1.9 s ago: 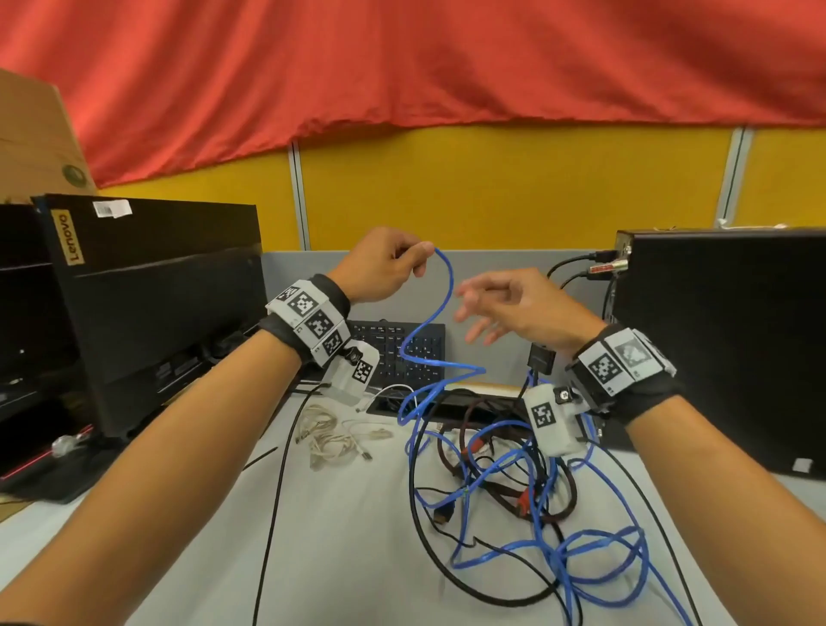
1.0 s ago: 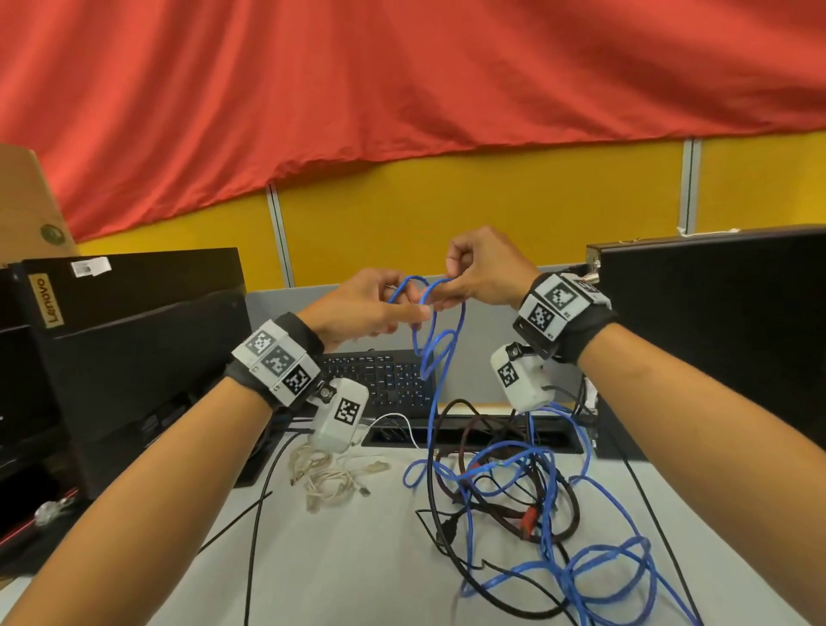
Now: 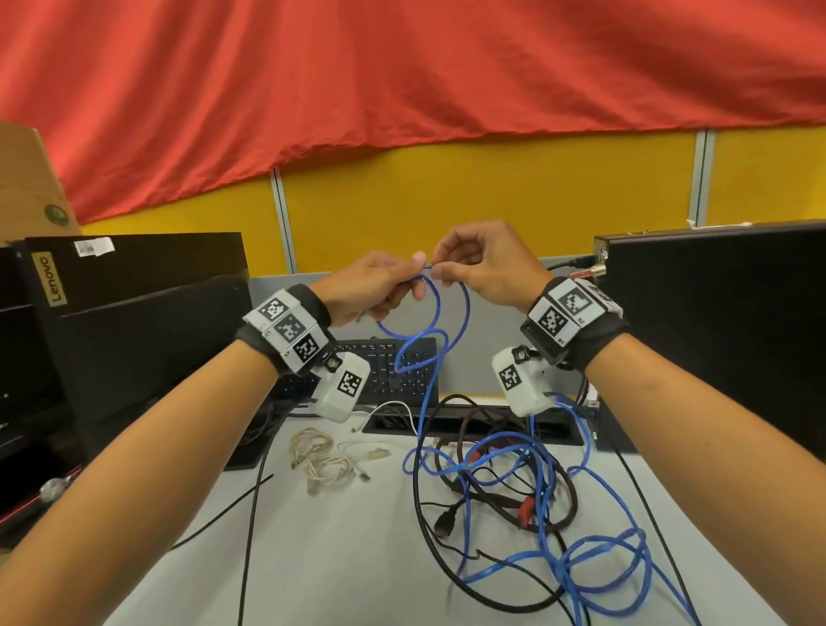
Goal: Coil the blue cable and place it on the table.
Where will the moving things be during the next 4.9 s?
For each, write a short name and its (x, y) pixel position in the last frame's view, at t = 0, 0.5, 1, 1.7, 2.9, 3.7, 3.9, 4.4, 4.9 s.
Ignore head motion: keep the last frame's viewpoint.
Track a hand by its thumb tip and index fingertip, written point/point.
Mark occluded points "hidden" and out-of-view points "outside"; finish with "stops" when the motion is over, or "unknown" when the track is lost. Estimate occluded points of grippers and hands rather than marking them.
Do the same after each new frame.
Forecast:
blue network cable: (497, 445) (486, 449) (485, 444) (460, 459) (508, 424) (511, 461) (510, 469) (519, 440) (503, 412)
thick black cable: (436, 558) (436, 558) (436, 558) (436, 558) (504, 416) (448, 431) (449, 428) (403, 452) (369, 595)
left hand: (424, 256)/(418, 295) (388, 248)/(380, 265) (380, 261)/(377, 283) (343, 226)/(347, 244) (382, 318)/(375, 348) (434, 341)/(410, 376) (434, 336)/(438, 370) (424, 367)/(414, 380) (460, 276)/(426, 243)
right hand: (431, 274)/(438, 265) (403, 310)/(411, 317) (455, 245)/(450, 258) (449, 430)/(432, 421) (475, 322)/(485, 314) (428, 383)/(416, 366) (422, 359)/(419, 357) (478, 328)/(476, 344) (465, 280)/(466, 288)

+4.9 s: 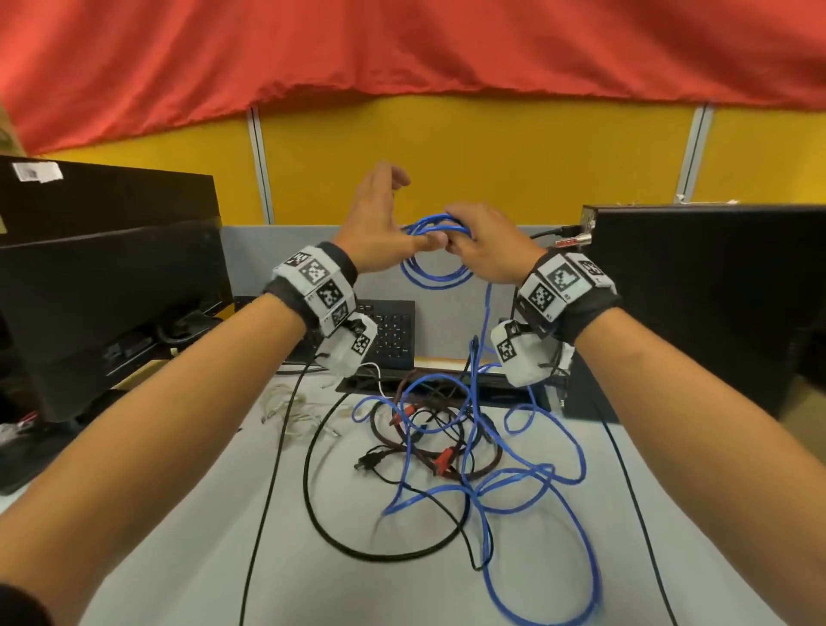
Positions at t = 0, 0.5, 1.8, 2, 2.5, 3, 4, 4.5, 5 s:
blue network cable: (478, 374) (468, 381) (452, 363) (421, 351) (469, 363) (475, 345) (418, 264) (389, 261) (413, 291)
left hand: (445, 234)/(412, 196) (424, 181)/(406, 232) (342, 186)/(341, 202) (361, 191)/(358, 217) (445, 314)/(409, 346) (403, 286)/(365, 299) (381, 204)/(377, 232) (311, 195)/(321, 211) (411, 239)/(392, 269)
right hand: (449, 238)/(450, 246) (432, 220)/(446, 253) (420, 356)/(426, 327) (413, 365)/(390, 345) (455, 195)/(464, 230) (448, 250)/(456, 253) (476, 215)/(471, 206) (466, 309)/(438, 302) (454, 243)/(447, 239)

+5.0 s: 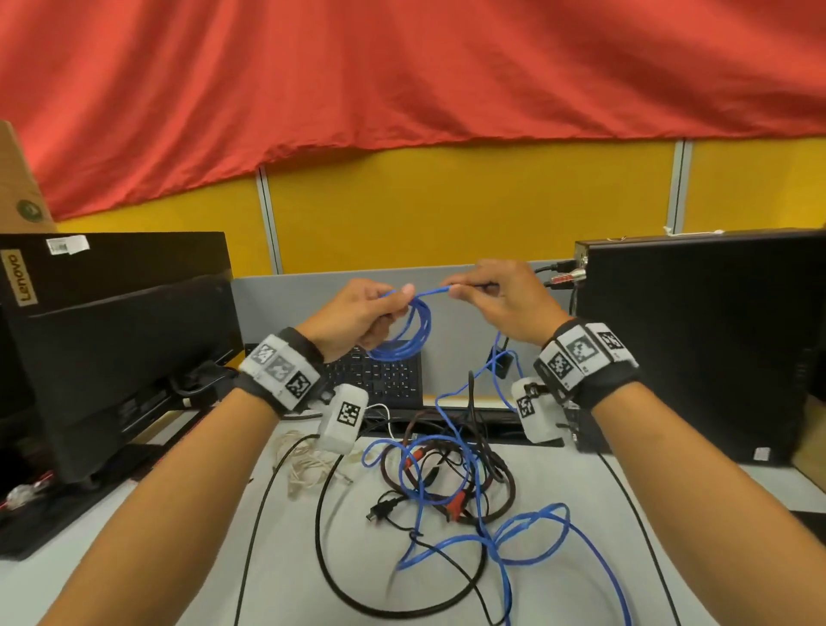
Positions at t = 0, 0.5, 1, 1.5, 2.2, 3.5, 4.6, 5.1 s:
blue network cable: (416, 336) (424, 354) (410, 361) (421, 366) (414, 345) (340, 361) (387, 335) (375, 335)
left hand: (411, 288)/(395, 316) (391, 311)/(387, 334) (386, 303)/(393, 330) (427, 331)/(415, 357) (430, 340)/(412, 371) (309, 318)/(320, 337) (348, 300)/(342, 321) (350, 294)/(352, 320)
right hand: (453, 288)/(445, 284) (481, 334)/(467, 319) (438, 410)/(459, 429) (473, 327)/(468, 323) (435, 403)/(427, 407) (454, 403)/(458, 414) (478, 245)/(483, 251) (425, 324)/(429, 261)

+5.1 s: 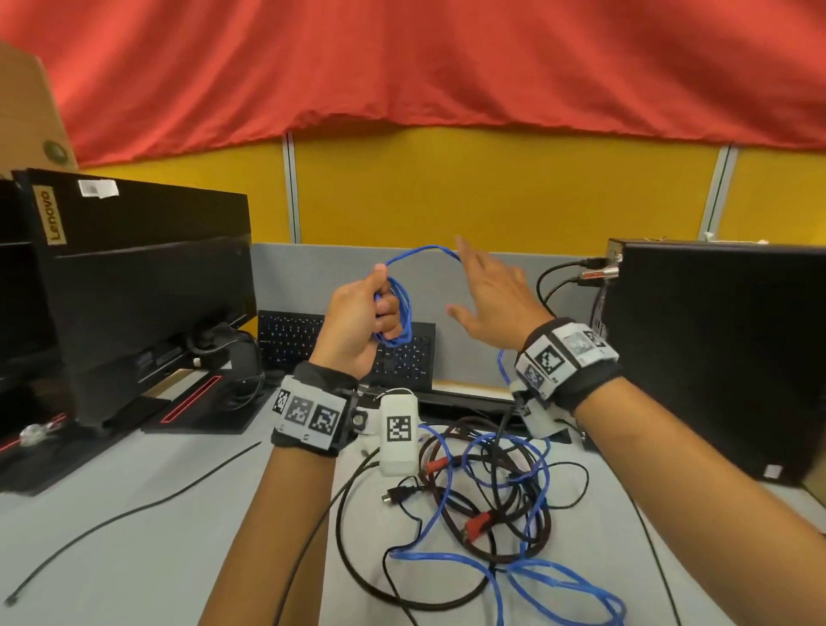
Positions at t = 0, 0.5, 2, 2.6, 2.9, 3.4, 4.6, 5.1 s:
blue network cable: (400, 311) (387, 296) (357, 308) (372, 312) (407, 314) (374, 304) (358, 293) (401, 318)
left hand: (381, 267)/(382, 293) (372, 246)/(363, 276) (370, 282)/(372, 313) (354, 274)/(363, 301) (393, 279)/(395, 309) (346, 262)/(353, 284) (373, 278)/(381, 300) (391, 284)/(394, 311)
right hand: (450, 306)/(461, 243) (418, 324)/(432, 339) (369, 338)/(376, 350) (440, 279)/(442, 295) (439, 243)/(449, 253) (441, 349)/(426, 302) (403, 324)/(399, 327) (421, 240)/(424, 241)

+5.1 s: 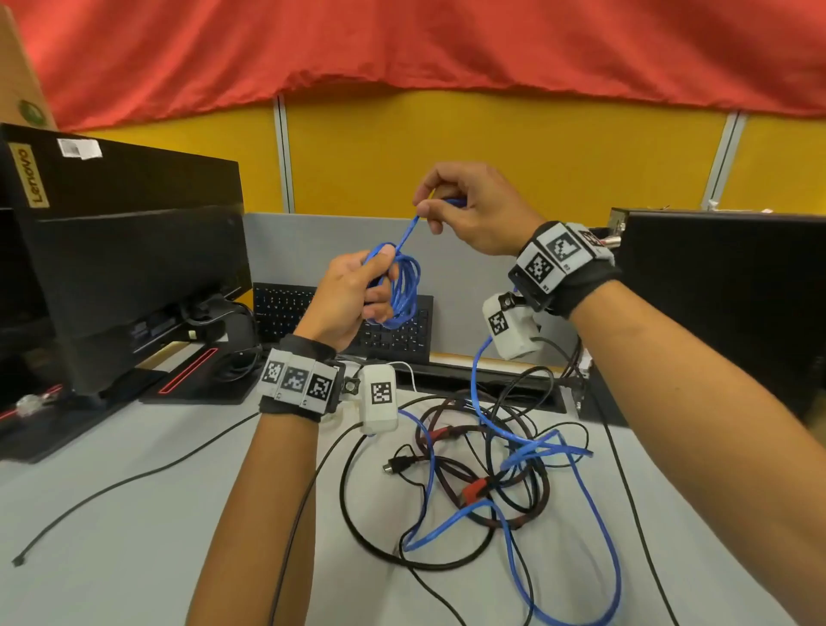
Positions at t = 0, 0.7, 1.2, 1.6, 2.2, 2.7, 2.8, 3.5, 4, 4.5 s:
blue network cable: (400, 287) (343, 277) (324, 270) (336, 277) (390, 284) (369, 305) (366, 304) (318, 283) (401, 287) (399, 301)
left hand: (390, 251)/(393, 279) (325, 245)/(332, 271) (312, 250)/(323, 276) (329, 252)/(338, 275) (382, 253)/(385, 282) (361, 272)/(359, 302) (353, 269)/(348, 298) (297, 248)/(307, 278) (388, 251)/(395, 281) (388, 260)/(387, 285)
right hand: (421, 205)/(424, 207) (462, 161)/(466, 163) (437, 360)/(435, 372) (419, 349)/(433, 363) (479, 178)/(465, 204) (526, 172)/(512, 192) (520, 183)/(508, 203) (454, 391)/(445, 381) (425, 210)/(422, 226) (502, 173)/(495, 187)

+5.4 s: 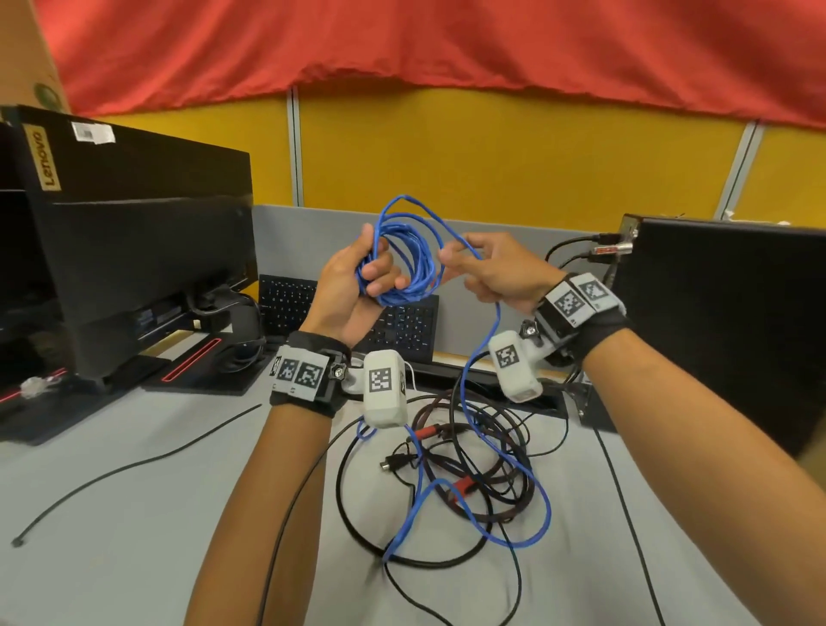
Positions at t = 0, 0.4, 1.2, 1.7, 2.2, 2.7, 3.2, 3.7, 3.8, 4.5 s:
blue network cable: (407, 262) (405, 264) (415, 288) (337, 271) (385, 274) (397, 305) (386, 300) (379, 306) (382, 312) (376, 299)
left hand: (370, 228)/(383, 250) (367, 231)/(386, 255) (398, 246)/(404, 275) (303, 238)/(313, 259) (403, 262)/(402, 288) (430, 323)/(395, 329) (402, 319)/(377, 321) (392, 308)/(368, 314) (389, 318)/(371, 321) (360, 251)/(357, 277)
right hand: (439, 249)/(445, 259) (447, 252)/(442, 265) (510, 145)/(512, 170) (487, 229)/(493, 250) (407, 350)/(413, 349) (527, 160)/(522, 195) (520, 161)/(520, 209) (424, 390)/(388, 336) (420, 397)/(380, 338) (484, 279)/(488, 260)

